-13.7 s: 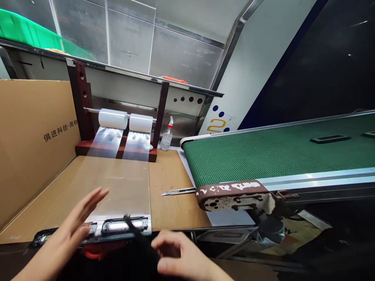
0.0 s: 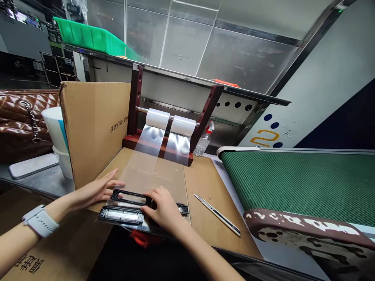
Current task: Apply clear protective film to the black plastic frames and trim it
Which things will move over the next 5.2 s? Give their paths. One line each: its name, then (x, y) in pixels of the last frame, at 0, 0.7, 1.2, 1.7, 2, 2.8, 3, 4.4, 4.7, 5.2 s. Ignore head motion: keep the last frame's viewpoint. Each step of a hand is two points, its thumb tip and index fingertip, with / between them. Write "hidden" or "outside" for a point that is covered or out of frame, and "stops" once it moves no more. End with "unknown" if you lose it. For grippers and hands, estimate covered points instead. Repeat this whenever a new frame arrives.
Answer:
utility knife: (217, 214) (217, 214) (213, 208) (185, 210) (185, 218) (220, 229) (180, 217) (186, 212) (200, 219) (213, 211)
right hand: (143, 207)/(143, 195) (141, 206)/(143, 190) (220, 215)/(217, 211) (191, 219)/(183, 207) (192, 229)/(183, 216) (219, 237)/(209, 223) (193, 225)/(185, 213) (193, 221)/(187, 214) (205, 224)/(198, 218) (218, 218)/(207, 210)

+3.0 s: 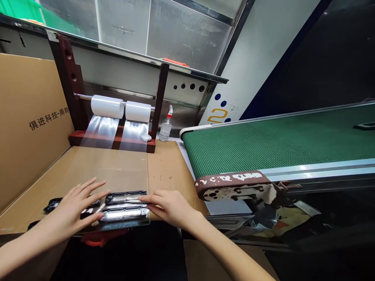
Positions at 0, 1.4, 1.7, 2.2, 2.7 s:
utility knife: (130, 205) (139, 199) (154, 200) (162, 189) (58, 213)
left hand: (101, 211)/(108, 194) (99, 216)/(111, 193) (99, 215)/(110, 193) (78, 206)/(87, 182) (39, 220)/(58, 197)
right hand: (149, 208)/(142, 199) (150, 204)/(145, 199) (162, 202)/(156, 199) (169, 194)/(161, 190) (81, 211)/(72, 206)

